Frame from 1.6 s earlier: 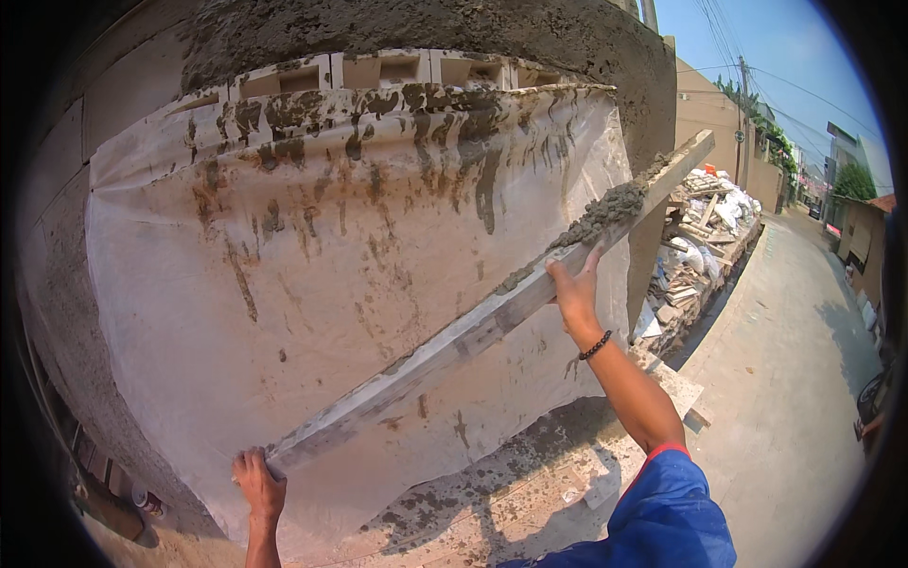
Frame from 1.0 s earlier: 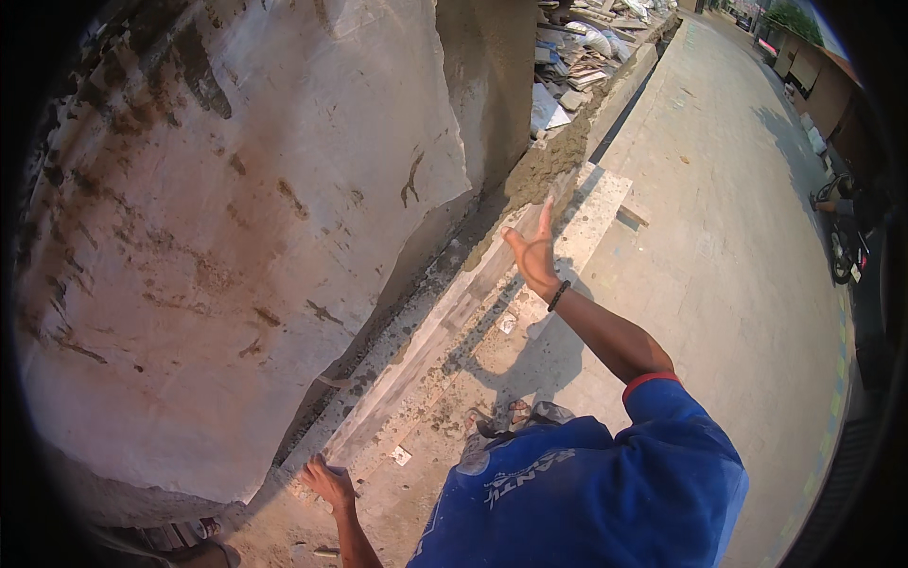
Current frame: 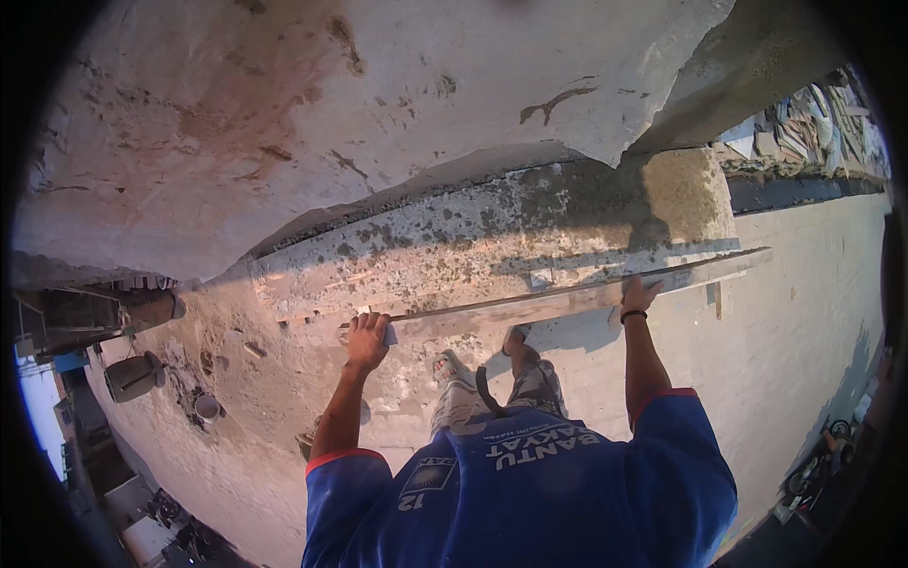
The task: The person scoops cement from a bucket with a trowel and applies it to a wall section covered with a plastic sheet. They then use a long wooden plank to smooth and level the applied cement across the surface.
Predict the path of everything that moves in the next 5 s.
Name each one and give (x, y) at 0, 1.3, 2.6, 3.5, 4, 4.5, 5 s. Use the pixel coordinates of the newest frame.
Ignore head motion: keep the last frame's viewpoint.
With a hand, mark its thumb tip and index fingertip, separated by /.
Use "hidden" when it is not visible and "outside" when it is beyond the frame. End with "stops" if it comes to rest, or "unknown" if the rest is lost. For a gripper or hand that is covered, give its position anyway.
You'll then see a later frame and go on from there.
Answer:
long straight screed plank: (556, 302) (202, 299) hidden hidden hidden hidden hidden
left hand: (381, 339)/(386, 320) (220, 351)/(198, 343) (119, 212)/(100, 212) (89, 204)/(71, 211) (66, 203)/(52, 210) (74, 207)/(59, 213) (104, 216)/(88, 216)
right hand: (640, 271)/(657, 276) (186, 275)/(261, 231) unknown

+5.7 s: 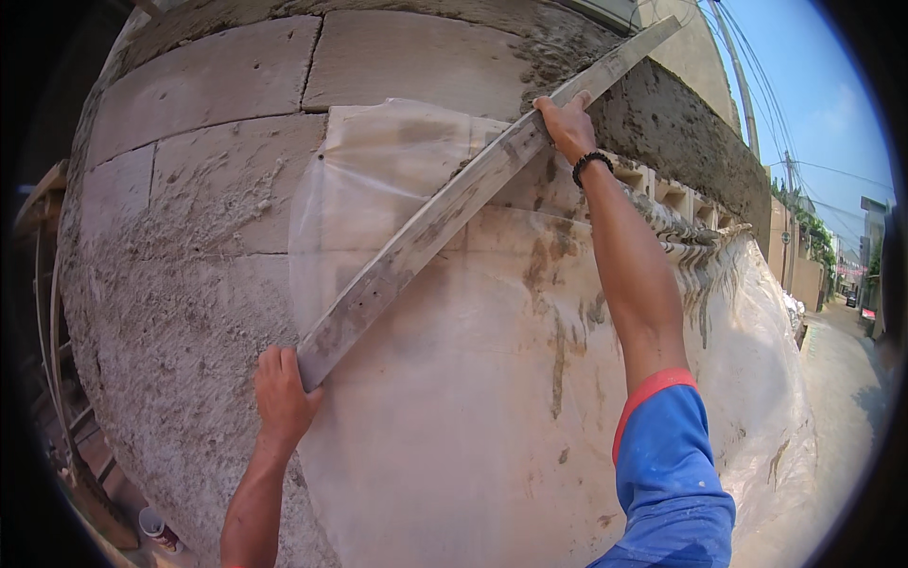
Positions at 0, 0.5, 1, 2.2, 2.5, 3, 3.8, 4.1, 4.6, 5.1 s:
long straight screed plank: (491, 168) (486, 134) (485, 90) (518, 237) (514, 228) (513, 158) (501, 92) (490, 87) (456, 118) (489, 192)
left hand: (314, 391)/(293, 357) (326, 356)/(302, 325) (318, 305)/(295, 272) (308, 433)/(292, 407) (297, 427)/(280, 401) (302, 361)/(285, 325) (334, 283)/(314, 248) (330, 277)/(310, 240) (284, 355)/(262, 327) (290, 404)/(272, 377)
right hand: (537, 103)/(587, 102) (534, 64)/(581, 63) (532, 33)/(575, 37) (547, 192)/(599, 187) (544, 181)/(599, 175) (556, 103)/(602, 107) (551, 33)/(584, 38) (548, 25)/(577, 30) (502, 52)/(553, 48) (531, 132)/(588, 131)

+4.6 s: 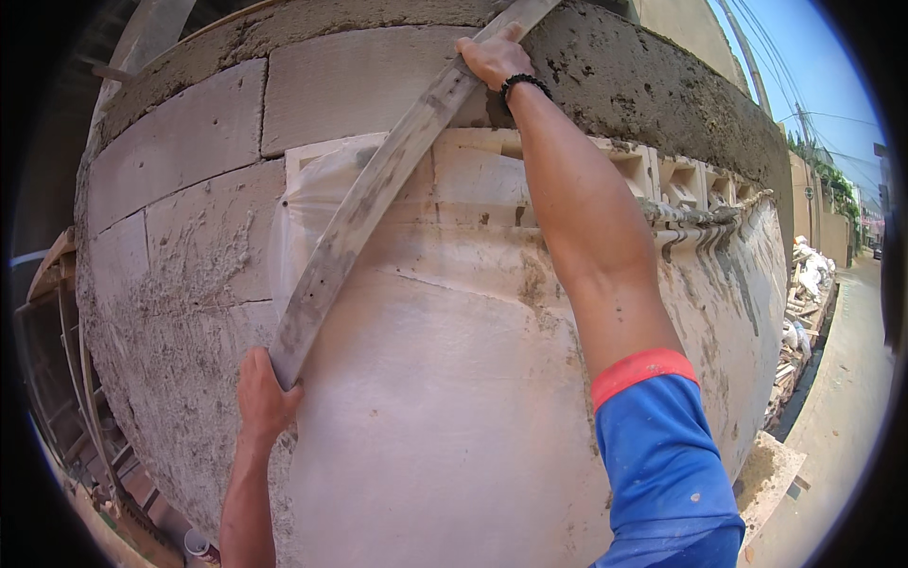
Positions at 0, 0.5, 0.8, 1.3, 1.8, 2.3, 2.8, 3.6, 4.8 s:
long straight screed plank: (417, 131) (463, 204) (516, 239) (577, 222) (588, 182) (585, 196) (551, 215) (595, 308) (635, 223)
left hand: (293, 386)/(268, 363) (305, 429)/(285, 407) (317, 443)/(302, 422) (362, 426)/(348, 402) (377, 402)/(361, 369) (385, 405)/(369, 374) (340, 452)/(318, 423) (349, 519)/(327, 492) (419, 447)/(400, 414)
right hand: (460, 45)/(519, 29) (505, 128)/(572, 115) (547, 188)/(607, 174) (600, 176)/(647, 168) (608, 141)/(652, 137) (612, 141)/(657, 135) (581, 166)/(632, 154) (645, 248)/(699, 231) (654, 181)/(686, 177)

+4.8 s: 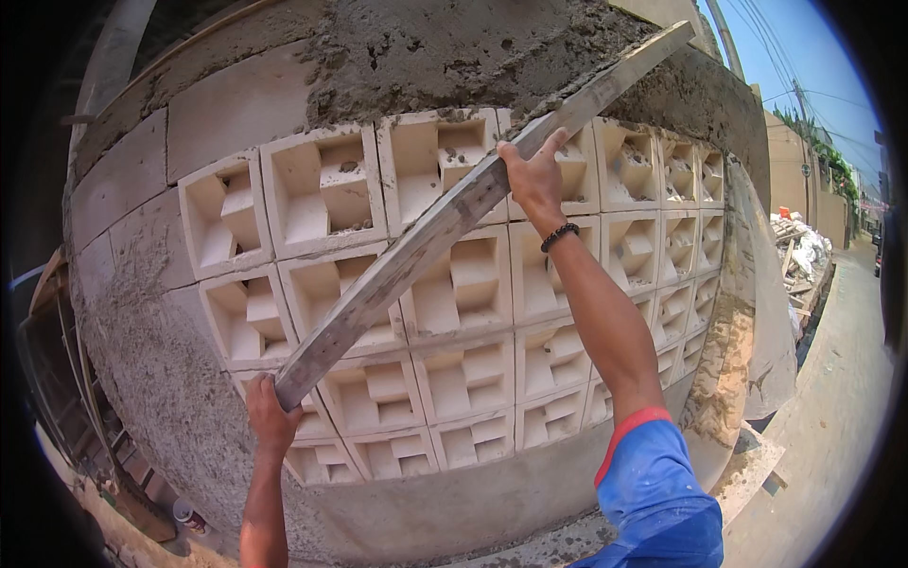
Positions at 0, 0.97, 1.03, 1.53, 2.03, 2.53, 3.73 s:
long straight screed plank: (471, 199) outside outside outside outside outside outside
left hand: (293, 409)/(269, 379) outside outside outside outside outside outside
right hand: (500, 149)/(563, 139) outside outside outside (517, 567)/(552, 566) outside outside

